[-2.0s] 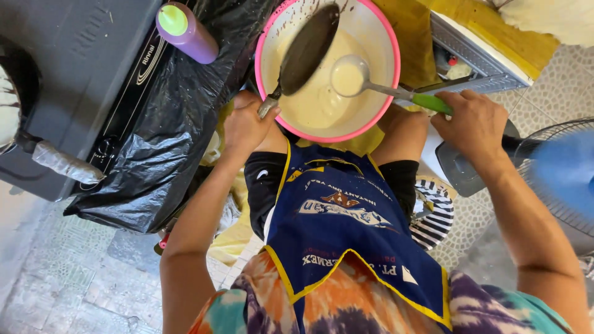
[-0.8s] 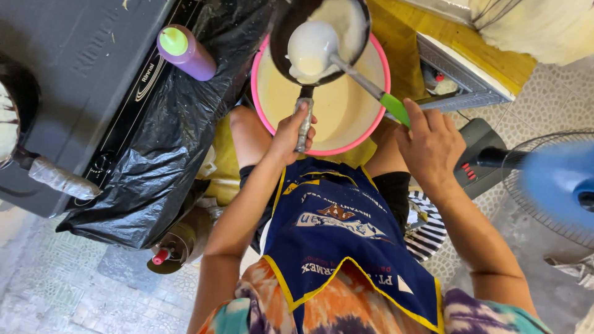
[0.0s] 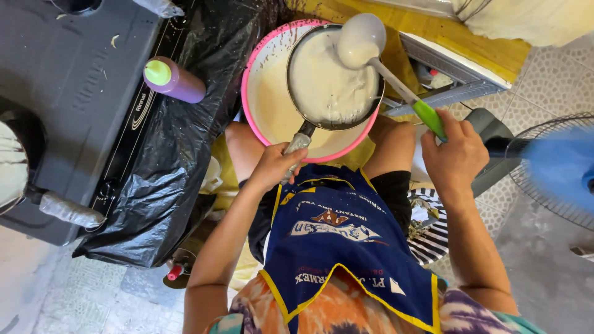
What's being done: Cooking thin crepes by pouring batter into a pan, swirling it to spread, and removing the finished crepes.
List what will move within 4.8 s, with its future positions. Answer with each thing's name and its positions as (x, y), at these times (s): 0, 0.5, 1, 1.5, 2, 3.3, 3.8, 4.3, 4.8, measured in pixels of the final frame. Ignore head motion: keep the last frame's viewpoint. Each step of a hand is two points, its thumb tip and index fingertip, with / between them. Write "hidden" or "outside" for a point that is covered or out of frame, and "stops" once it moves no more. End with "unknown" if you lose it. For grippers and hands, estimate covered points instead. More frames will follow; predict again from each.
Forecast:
black crepe pan with wrapped handle: (334, 79) (309, 75) (303, 82) (316, 94) (293, 73) outside outside outside outside
black crepe pan with wrapped handle: (11, 167) (11, 167) (11, 167) (11, 167) (11, 167) outside (250, 27) (163, 72) (86, 112)
ladle with green handle: (392, 79) (396, 80) (376, 92) (345, 133) (356, 147) stops
thin crepe with chocolate stripes: (10, 165) (10, 165) (10, 165) (10, 165) (10, 165) outside hidden hidden hidden
thin crepe with chocolate stripes: (332, 82) (308, 72) (302, 80) (302, 75) (302, 69) outside outside stops
left hand: (304, 152)/(302, 160) (288, 143)/(283, 152) (282, 151)/(270, 157) (267, 149)/(259, 139) (273, 146)/(266, 140) (25, 218)/(43, 199) unknown
right hand: (430, 129)/(439, 107) (429, 130)/(438, 112) (407, 136)/(415, 119) (368, 145)/(362, 134) (271, 163)/(268, 148) (397, 79)/(370, 61) outside unknown

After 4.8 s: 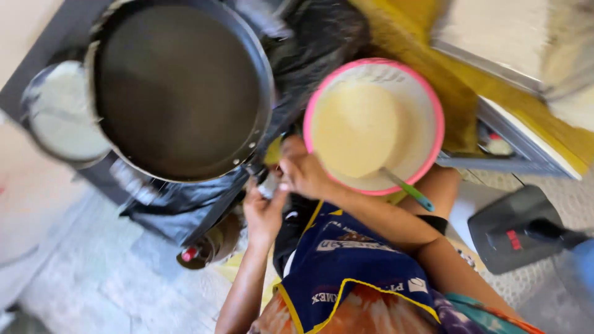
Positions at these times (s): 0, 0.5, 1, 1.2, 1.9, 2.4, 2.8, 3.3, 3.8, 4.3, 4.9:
black crepe pan with wrapped handle: (181, 88) (226, 138) (385, 165) (390, 164) (134, 156) (300, 132) (352, 142) (364, 135) (348, 126) (382, 101) (421, 168)
ladle with green handle: (405, 186) (405, 186) (405, 186) (405, 186) (393, 189) (385, 192) (425, 173) (416, 163) (425, 132) (426, 152) (450, 154)
purple squeeze bottle with green cap: (278, 87) (292, 90) (434, 197) (457, 194) (298, 106) (263, 99) stops
left hand: (288, 189)/(274, 177) (248, 230)/(250, 239) (348, 223)/(339, 236) (354, 224)/(346, 233) (230, 250)/(228, 248) (287, 231)/(282, 231) (315, 195)/(299, 201) (323, 179)/(316, 192) (314, 179)/(316, 191) (358, 181)/(359, 193) (370, 213)/(357, 218)
right hand: (290, 159)/(287, 163) (276, 105)/(282, 75) (418, 198)/(431, 174) (436, 202)/(451, 184) (282, 130)/(297, 89) (386, 197)/(392, 191) (461, 193)/(462, 191) (475, 213)/(473, 188) (483, 197)/(480, 171) (498, 225)/(489, 204) (491, 224)/(500, 201)

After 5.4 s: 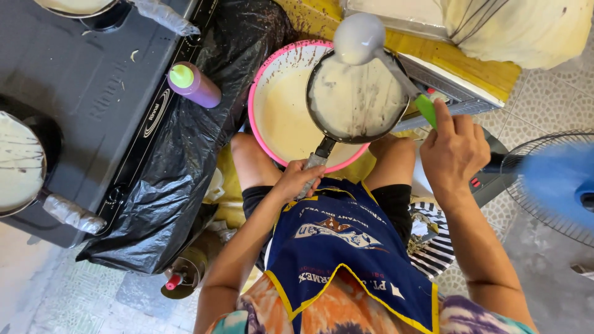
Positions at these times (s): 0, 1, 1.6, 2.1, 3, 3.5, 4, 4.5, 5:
black crepe pan with wrapped handle: (358, 96) (320, 108) (293, 97) outside outside stops
black crepe pan with wrapped handle: (79, 6) (79, 6) outside outside outside outside (135, 32) (137, 162) (336, 144)
ladle with green handle: (394, 71) (342, 146) (359, 155) stops
purple squeeze bottle with green cap: (195, 85) (195, 85) (195, 85) (195, 85) (195, 85) (195, 85) (220, 83) (250, 81) (406, 154)
thin crepe with chocolate stripes: (77, 6) (77, 6) (77, 6) outside hidden hidden hidden hidden hidden
left hand: (321, 168)/(319, 176) (264, 164)/(260, 168) (274, 159)/(269, 167) outside/(153, 8) (308, 106)/(323, 121) (330, 115)/(331, 114) (265, 147)/(250, 136) (214, 229)/(218, 243) (318, 196)/(315, 205)
right hand: (442, 130)/(436, 101) (356, 153)/(347, 145) outside/(130, 14) outside outside outside (255, 115)/(257, 127) (223, 97)/(235, 63) (380, 153)/(392, 134)

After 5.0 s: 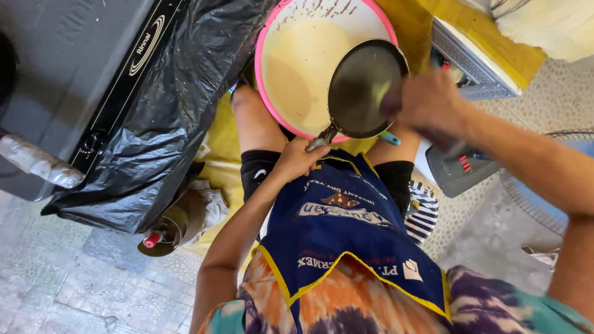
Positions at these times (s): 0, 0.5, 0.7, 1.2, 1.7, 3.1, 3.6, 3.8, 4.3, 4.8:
black crepe pan with wrapped handle: (368, 89) (350, 70) (260, 31) (116, 47) (308, 50) (319, 55) (301, 40) (311, 41) (365, 43) (376, 78)
ladle with green handle: (388, 137) (388, 137) (388, 137) (388, 137) (388, 137) (398, 100) (394, 61) (402, 54) (396, 79) (426, 74)
purple squeeze bottle with green cap: (422, 119) (431, 101) (368, 60) (284, 37) (196, 13) stops
left hand: (325, 149)/(318, 158) (310, 144)/(305, 155) (256, 146)/(257, 152) (183, 174)/(187, 181) (273, 150)/(272, 155) (287, 112)/(271, 122) (279, 102)/(277, 120) (288, 116)/(293, 132) (333, 100)/(332, 119) (334, 134)/(323, 146)
right hand: (399, 113)/(415, 94) (401, 99)/(424, 86) (352, 63)/(377, 32) (198, 4)/outside (466, 139)/(463, 136) (443, 126)/(444, 105) (432, 105)/(436, 80) (434, 101)/(442, 77) (434, 128)/(438, 103) (437, 129)/(452, 109)

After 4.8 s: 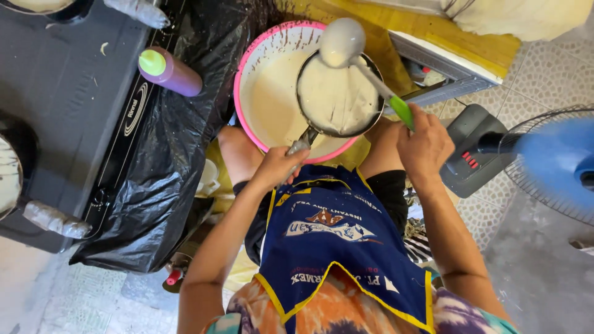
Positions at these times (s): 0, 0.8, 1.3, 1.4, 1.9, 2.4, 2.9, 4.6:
black crepe pan with wrapped handle: (8, 178) (8, 178) (8, 178) (8, 178) (8, 178) (86, 66) outside hidden
black crepe pan with wrapped handle: (340, 93) (294, 100) (255, 114) (243, 109) (174, 140) outside outside outside
ladle with green handle: (374, 80) (350, 126) (328, 142) (331, 139) (329, 153) stops
thin crepe with chocolate stripes: (7, 178) (7, 178) (7, 178) (7, 178) (7, 178) (146, 99) outside hidden
left hand: (306, 152)/(300, 164) (258, 148)/(247, 146) (249, 151)/(249, 149) (250, 149)/(252, 148) (206, 158)/(205, 160) (48, 197)/(69, 192) outside/(24, 196) (175, 170)/(160, 167)
right hand: (405, 128)/(412, 106) (374, 142)/(381, 133) (339, 143)/(347, 147) (345, 145)/(353, 143) (53, 219)/(78, 204) outside (363, 91)/(341, 76) unknown

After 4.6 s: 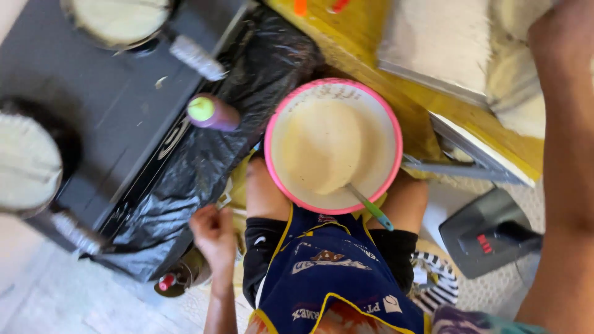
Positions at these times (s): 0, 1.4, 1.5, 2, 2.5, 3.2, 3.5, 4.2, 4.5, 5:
black crepe pan with wrapped handle: hidden (286, 94) (313, 100) (408, 273) (401, 260) (407, 274) (421, 298) (421, 298) (466, 300) (113, 144)
green spatula: hidden hidden (417, 42) (441, 290) (434, 312) outside outside outside outside (446, 161)
left hand: (227, 212)/(214, 209) (286, 188)/(283, 186) (303, 186)/(302, 187) (397, 302)/(381, 289) (402, 290)/(387, 281) (408, 293)/(391, 293) (408, 306)/(393, 312) (401, 300)/(401, 291) (399, 299)/(402, 284) (183, 249)/(189, 247)

